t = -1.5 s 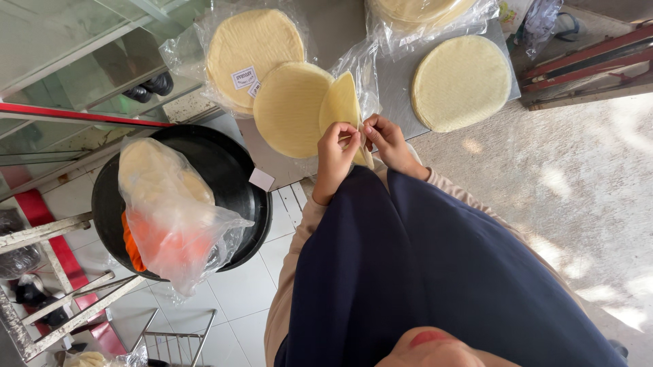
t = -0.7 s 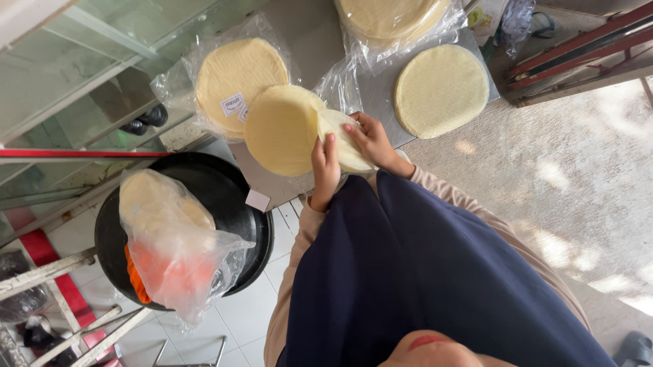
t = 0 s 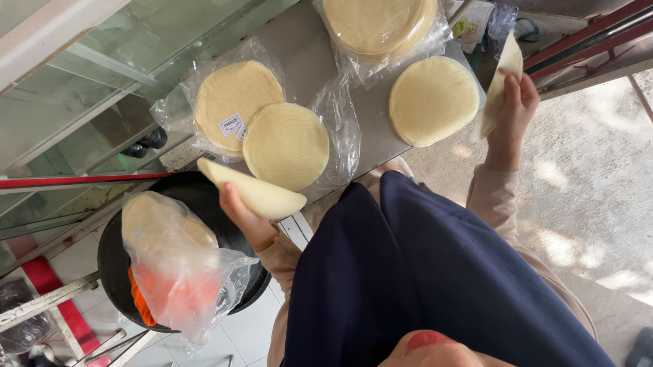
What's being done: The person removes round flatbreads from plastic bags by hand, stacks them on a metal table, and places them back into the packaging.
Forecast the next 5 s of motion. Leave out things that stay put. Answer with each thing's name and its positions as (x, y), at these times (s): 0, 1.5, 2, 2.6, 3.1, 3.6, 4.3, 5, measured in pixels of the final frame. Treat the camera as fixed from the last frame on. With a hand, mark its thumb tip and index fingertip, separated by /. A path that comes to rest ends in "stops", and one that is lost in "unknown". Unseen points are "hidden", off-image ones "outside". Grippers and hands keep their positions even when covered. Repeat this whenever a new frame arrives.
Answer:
thin round flatbread: (502, 84) (432, 92) (432, 92) hidden hidden hidden hidden hidden
thin round flatbread: hidden (343, 140) (390, 137) (443, 94) (435, 92) (430, 100) stops
thin round flatbread: (255, 191) (328, 154) (301, 173) (295, 170) (312, 155) (326, 139) (335, 126) (338, 118)
left hand: (226, 188)/(235, 176) (321, 153)/(320, 163) (241, 186)/(250, 159) (272, 167)/(284, 153) (307, 160)/(308, 154) (329, 146)/(330, 148) (341, 139)/(334, 136) (345, 135)/(341, 134)
right hand: (510, 74)/(498, 74) (360, 125)/(356, 128) (431, 92)/(419, 95) (407, 92)/(407, 90) (387, 112)/(390, 100) (342, 152)/(341, 147) (347, 142)/(342, 139) (353, 130)/(349, 133)

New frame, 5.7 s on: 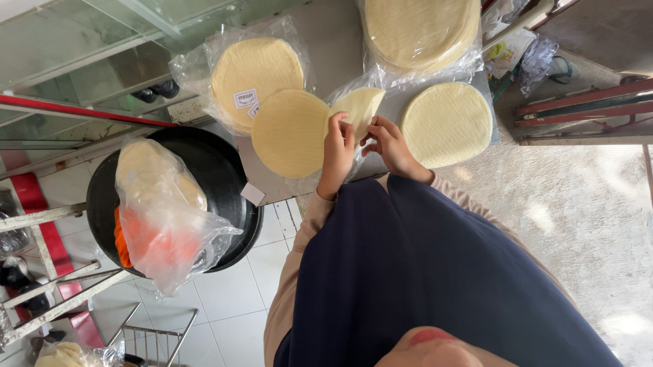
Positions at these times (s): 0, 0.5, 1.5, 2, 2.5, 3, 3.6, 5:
thin round flatbread: hidden hidden (376, 116) (382, 108) (387, 101) (484, 119) (454, 121) (462, 124)
thin round flatbread: (356, 110) (354, 106) (350, 126) (353, 138) (338, 109) (270, 137) (339, 117) (346, 126)
left hand: (353, 126)/(348, 116) (343, 124)/(340, 123) (346, 121)/(349, 122) (363, 126)/(364, 130) (299, 118)/(311, 106) (232, 138)/(227, 117) (320, 117)/(318, 102) (336, 121)/(335, 107)
right hand: (373, 124)/(365, 128) (377, 121)/(368, 126) (388, 106)/(388, 110) (367, 118)/(370, 111) (420, 98)/(412, 104) (524, 111)/(515, 103) (420, 123)/(423, 107) (442, 115)/(444, 95)

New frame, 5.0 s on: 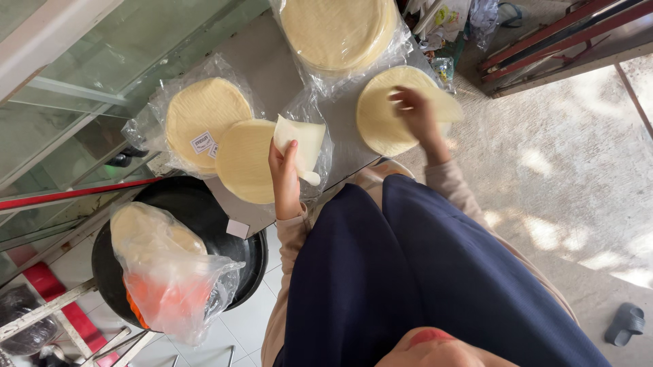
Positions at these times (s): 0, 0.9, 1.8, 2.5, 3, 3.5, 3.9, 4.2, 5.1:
thin round flatbread: (418, 107) (418, 157) (403, 112) (411, 86) hidden hidden hidden hidden hidden
thin round flatbread: (300, 146) (300, 148) (302, 146) (388, 131) (405, 109) (395, 113) stops
small stack of round flatbreads: (248, 161) (248, 161) (248, 161) (248, 161) (248, 161) (248, 161) (261, 159) (256, 161) (281, 142)
left hand: (293, 141)/(290, 129) (283, 140)/(272, 128) (293, 139)/(280, 125) (364, 118)/(364, 104) (367, 107)/(362, 93) (353, 112)/(350, 101) (243, 165)/(221, 166) (237, 168)/(233, 168) (308, 147)/(308, 144)
right hand: (397, 104)/(393, 85) (401, 159)/(397, 152) (423, 89)/(428, 82) (411, 114)/(408, 112) (439, 85)/(442, 84) (425, 90)/(435, 69) (360, 125)/(354, 114) (309, 167)/(296, 159) (314, 154)/(312, 141)

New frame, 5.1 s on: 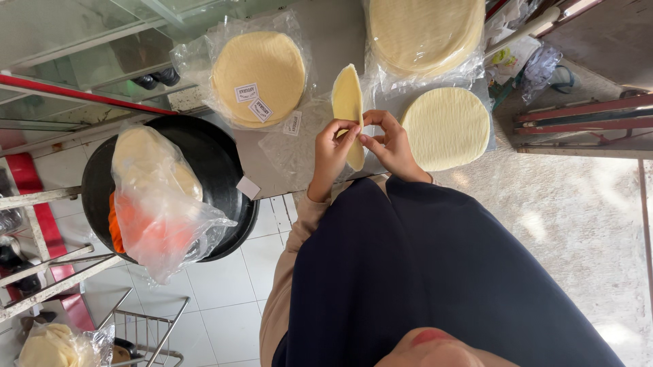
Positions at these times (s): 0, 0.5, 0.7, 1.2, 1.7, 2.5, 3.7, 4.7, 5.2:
small stack of round flatbreads: (348, 112) (352, 116) (353, 115) (316, 128) (326, 127) (336, 125) stops
thin round flatbread: hidden hidden hidden hidden hidden hidden (447, 128) (459, 118) (463, 119)
thin round flatbread: hidden hidden (374, 118) (393, 127) (400, 134) (386, 112) (356, 122) (336, 121) (348, 127)
left hand: (357, 128)/(357, 126) (357, 131)/(357, 128) (335, 124)/(333, 123) (280, 129)/(277, 130) (327, 121)/(323, 114) (380, 130)/(380, 129) (299, 100)/(308, 94) (314, 109)/(314, 101) (325, 113)/(327, 107)
right hand: (363, 137)/(364, 123) (369, 128)/(370, 127) (385, 116)/(387, 121) (438, 102)/(424, 98) (418, 110)/(414, 115) (390, 133)/(389, 126) (493, 124)/(491, 109) (428, 124)/(433, 116) (418, 149)/(425, 144)

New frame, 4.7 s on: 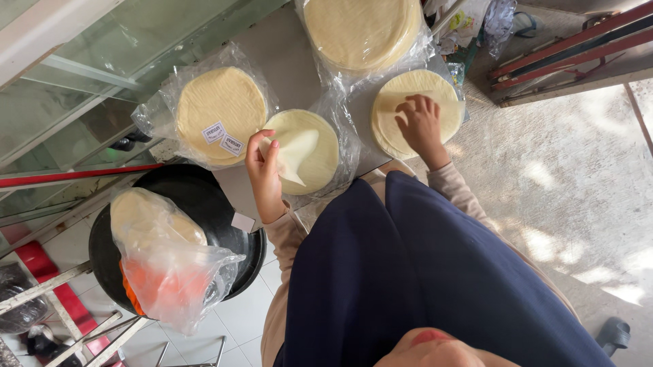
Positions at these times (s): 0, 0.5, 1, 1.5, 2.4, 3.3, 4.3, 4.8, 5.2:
small stack of round flatbreads: (304, 153) (304, 153) (304, 153) (304, 153) (304, 153) (312, 138) (325, 137) (284, 167) (275, 151)
thin round flatbread: (293, 153) (317, 159) (345, 154) (391, 147) (425, 108) (393, 119) stops
thin round flatbread: hidden hidden hidden hidden hidden hidden (335, 126) (412, 119) (471, 92)
left hand: (275, 142)/(273, 134) (287, 142)/(287, 136) (325, 143)/(326, 132) (375, 122)/(374, 104) (381, 108)/(376, 89) (302, 139)/(301, 138) (314, 139)/(314, 142) (231, 165)/(226, 152) (270, 141)/(271, 137)
right hand: (396, 119)/(398, 111) (393, 146)/(398, 139) (382, 152)/(386, 137) (403, 125)/(402, 122) (441, 86)/(448, 74) (323, 160)/(320, 143) (356, 120)/(353, 122) (469, 89)/(453, 75) (425, 98)/(426, 96)

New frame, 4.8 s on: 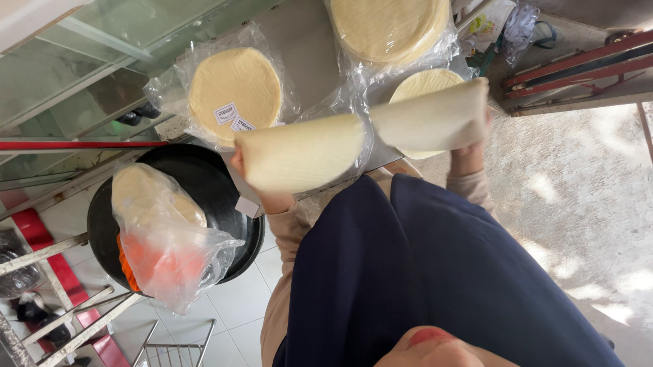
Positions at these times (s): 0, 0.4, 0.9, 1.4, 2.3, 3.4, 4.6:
small stack of round flatbreads: (301, 153) (290, 137) (333, 127) (333, 126) (340, 125) (339, 128) (351, 126)
thin round flatbread: (431, 117) (492, 95) (439, 110) stops
left hand: (246, 148)/(242, 134) (285, 128)/(287, 123) (340, 123)/(341, 129) (345, 123)/(344, 132) (360, 128)/(361, 124) (365, 136)/(361, 130) (314, 130)/(314, 121)
right hand: (491, 92)/(477, 77) (444, 98)/(445, 96) (398, 110)/(400, 108) (408, 100)/(410, 98) (367, 128)/(366, 125) (369, 125)/(364, 130) (386, 118)/(372, 118)

